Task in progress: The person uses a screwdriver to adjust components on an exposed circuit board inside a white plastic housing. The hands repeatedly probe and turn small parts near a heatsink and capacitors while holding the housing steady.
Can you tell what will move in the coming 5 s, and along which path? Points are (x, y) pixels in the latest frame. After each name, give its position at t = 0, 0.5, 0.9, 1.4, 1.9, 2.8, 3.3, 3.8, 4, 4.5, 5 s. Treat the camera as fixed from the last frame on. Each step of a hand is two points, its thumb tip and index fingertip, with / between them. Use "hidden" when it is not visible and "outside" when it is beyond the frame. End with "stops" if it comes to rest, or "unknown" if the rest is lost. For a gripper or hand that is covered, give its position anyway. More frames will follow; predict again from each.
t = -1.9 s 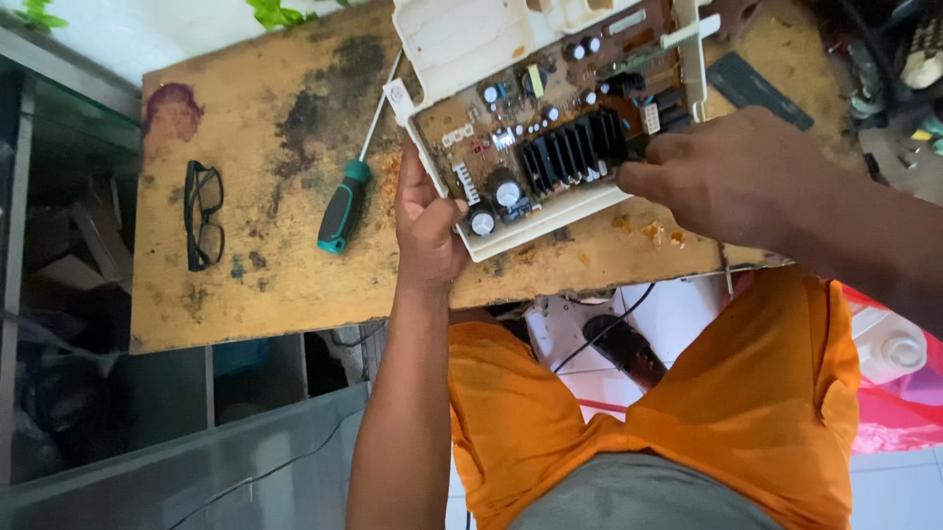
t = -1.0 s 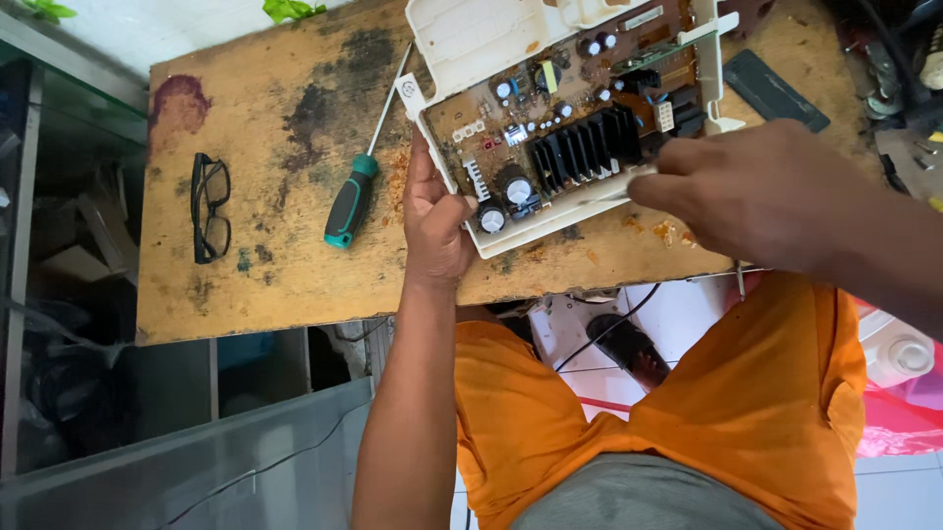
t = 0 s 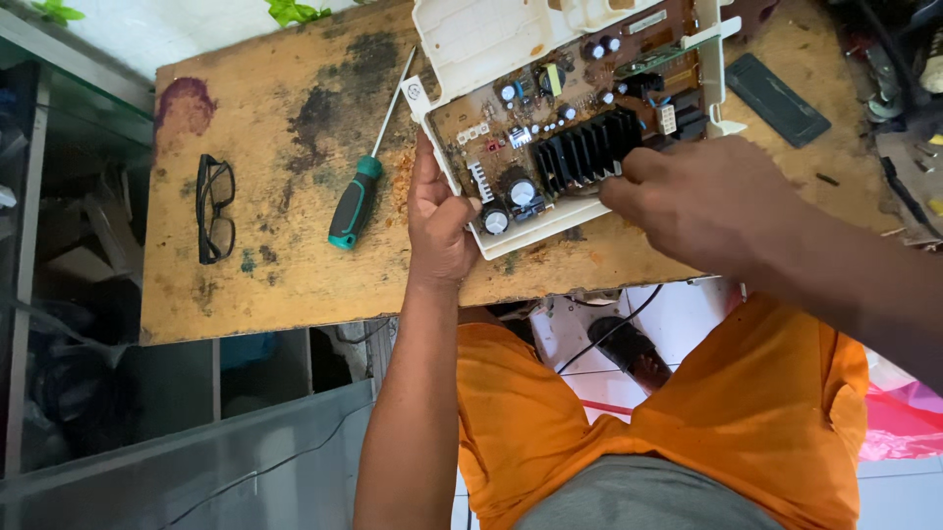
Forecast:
thin metal scraper tool: (595, 184) (596, 182) (583, 192) (587, 190) (596, 187) (626, 192) (618, 214) (593, 221) (583, 228) (570, 235) (580, 230)
right hand: (658, 200)/(637, 199) (667, 199)/(640, 206) (619, 212)/(621, 203) (624, 215)/(620, 201) (632, 203)/(629, 213) (689, 205)/(675, 208) (711, 230)/(653, 215) (671, 230)/(621, 215) (663, 233)/(617, 222) (652, 241)/(603, 231) (649, 237)/(615, 228)

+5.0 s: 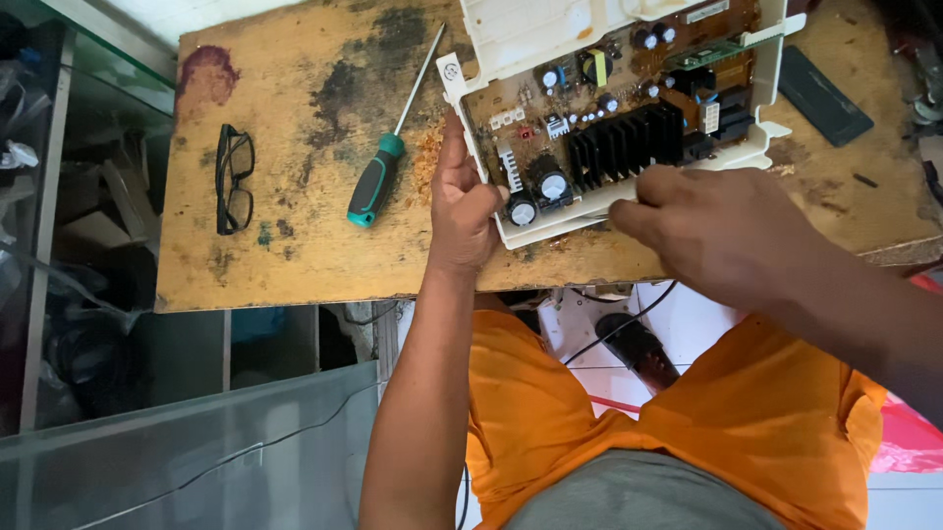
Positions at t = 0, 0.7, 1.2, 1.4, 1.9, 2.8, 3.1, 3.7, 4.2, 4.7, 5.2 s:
thin metal scraper tool: (603, 218) (620, 213) (592, 220) (588, 220) (676, 217) (733, 199) (701, 191) (618, 214) (592, 225) (568, 233) (559, 234)
right hand: (675, 228)/(640, 217) (687, 228)/(642, 208) (662, 236)/(620, 220) (654, 233)/(610, 219) (745, 253)/(681, 208) (791, 210)/(748, 185) (769, 210)/(723, 184) (697, 239)/(640, 208) (662, 236)/(608, 218) (620, 245)/(605, 235) (598, 253)/(589, 243)

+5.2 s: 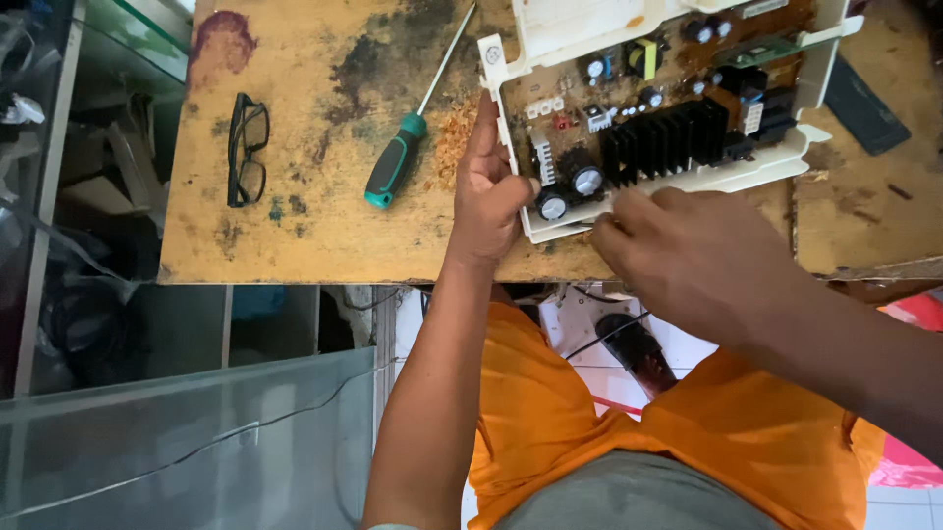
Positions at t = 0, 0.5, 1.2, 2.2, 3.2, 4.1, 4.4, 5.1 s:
thin metal scraper tool: (586, 227) (581, 232) (597, 232) (710, 199) (753, 105) (710, 83) (716, 107) (716, 100)
left hand: (530, 179)/(489, 98) (532, 178)/(491, 96) (537, 190)/(510, 93) (523, 185)/(496, 93) (528, 190)/(503, 94) (531, 190)/(502, 93) (529, 191)/(501, 99) (536, 194)/(511, 94)
right hand: (627, 249)/(617, 238) (631, 254)/(614, 243) (653, 263)/(629, 247) (797, 202)/(767, 206) (866, 130)/(797, 105) (791, 97)/(738, 95) (818, 125)/(799, 132) (804, 142)/(780, 132)

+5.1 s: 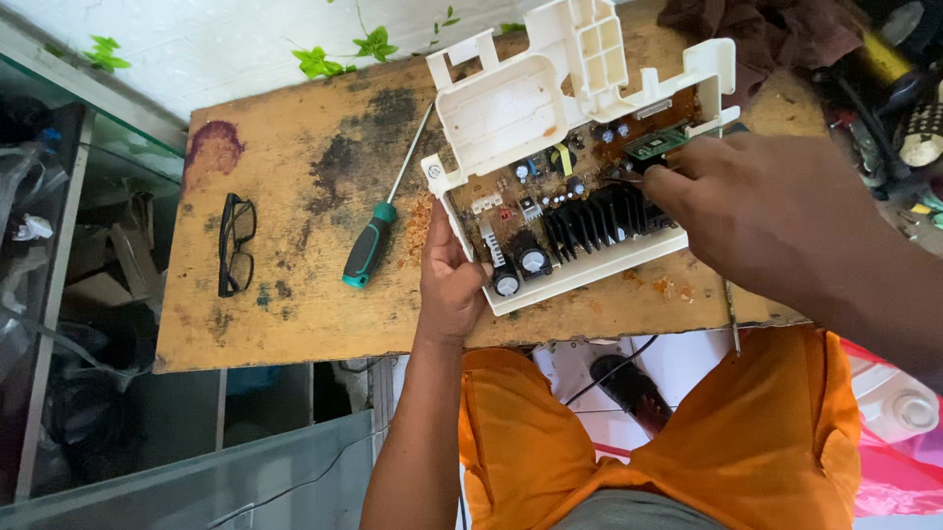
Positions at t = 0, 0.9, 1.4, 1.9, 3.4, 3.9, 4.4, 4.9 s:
white plastic housing with circuit board: (575, 183) (577, 183) (578, 178) (577, 180) (591, 193) (587, 187) (586, 189) (592, 193)
thin metal scraper tool: (634, 181) (612, 170) (651, 192) (601, 187) hidden hidden hidden hidden
right hand: (711, 213)/(689, 206) (684, 182)/(654, 178) (742, 187)/(656, 178) (652, 196)/(646, 194) (735, 151)/(639, 182) (706, 195)/(707, 204) (658, 210)/(659, 204) (702, 193)/(701, 195)

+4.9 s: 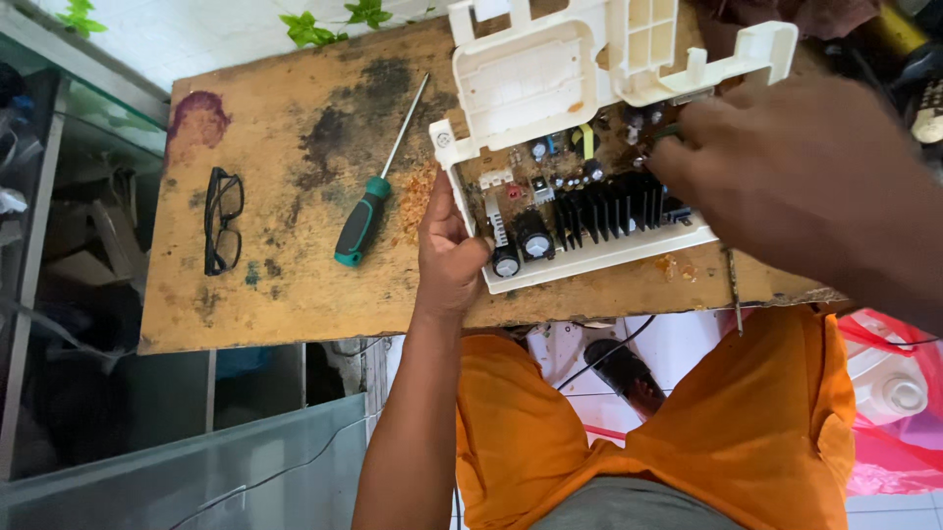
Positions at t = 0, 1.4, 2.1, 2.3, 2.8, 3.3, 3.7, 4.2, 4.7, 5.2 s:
white plastic housing with circuit board: (595, 166) (594, 152) (620, 157) (620, 157) (610, 155) (597, 158) (583, 149) (588, 153) stops
thin metal scraper tool: hidden hidden (579, 199) (599, 194) (657, 238) (650, 321) (705, 304) (727, 183) (614, 175) (621, 161)
left hand: (491, 235)/(464, 158) (490, 230)/(448, 155) (496, 232)/(459, 159) (503, 229)/(462, 156) (499, 229)/(457, 154) (485, 229)/(454, 151) (475, 214)/(463, 148) (481, 220)/(473, 154) stops
right hand: (712, 166)/(711, 167) (660, 202)/(631, 162) (647, 230)/(596, 188) (679, 213)/(626, 186) (727, 258)/(675, 235) (687, 362)/(659, 346) (690, 355)/(684, 326) (699, 197)/(698, 180) (642, 183)/(630, 171) (644, 178)/(635, 157)

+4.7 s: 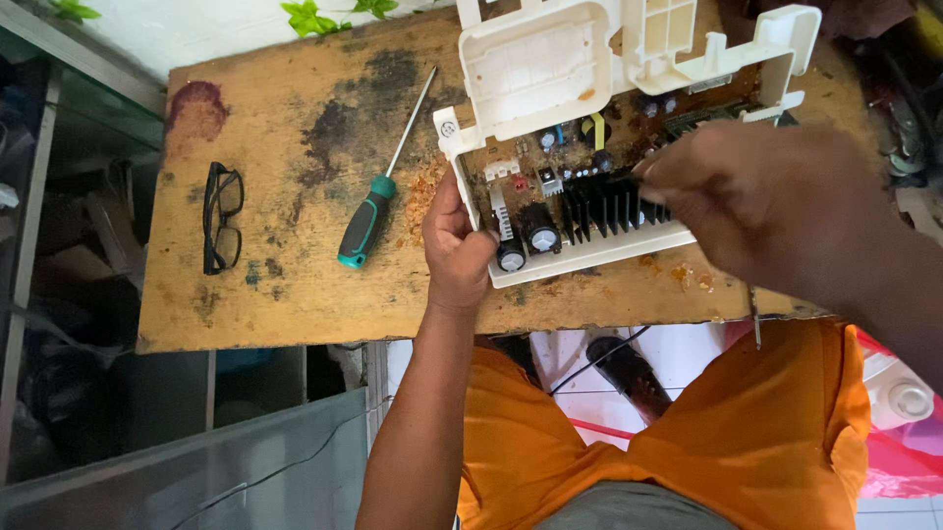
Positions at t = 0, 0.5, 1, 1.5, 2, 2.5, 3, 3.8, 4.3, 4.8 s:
white plastic housing with circuit board: (606, 159) (605, 158) (601, 150) stops
thin metal scraper tool: (634, 181) (641, 167) (630, 208) (636, 149) (644, 200) (641, 155) (632, 185) (633, 160) (624, 201) (721, 158)
left hand: (499, 228)/(491, 158) (493, 228)/(478, 156) (492, 225)/(466, 151) (493, 222)/(482, 147) (497, 222)/(484, 151) (491, 226)/(485, 155) (492, 221)/(473, 146) (487, 221)/(481, 150) stops
right hand: (663, 191)/(651, 178) (666, 185)/(657, 163) (624, 235)/(634, 220) (658, 154)/(652, 151) (651, 218)/(646, 201) (668, 172)/(663, 172) (666, 217)/(658, 210) (656, 174)/(653, 172) (632, 220)/(631, 209) (681, 174)/(678, 157)

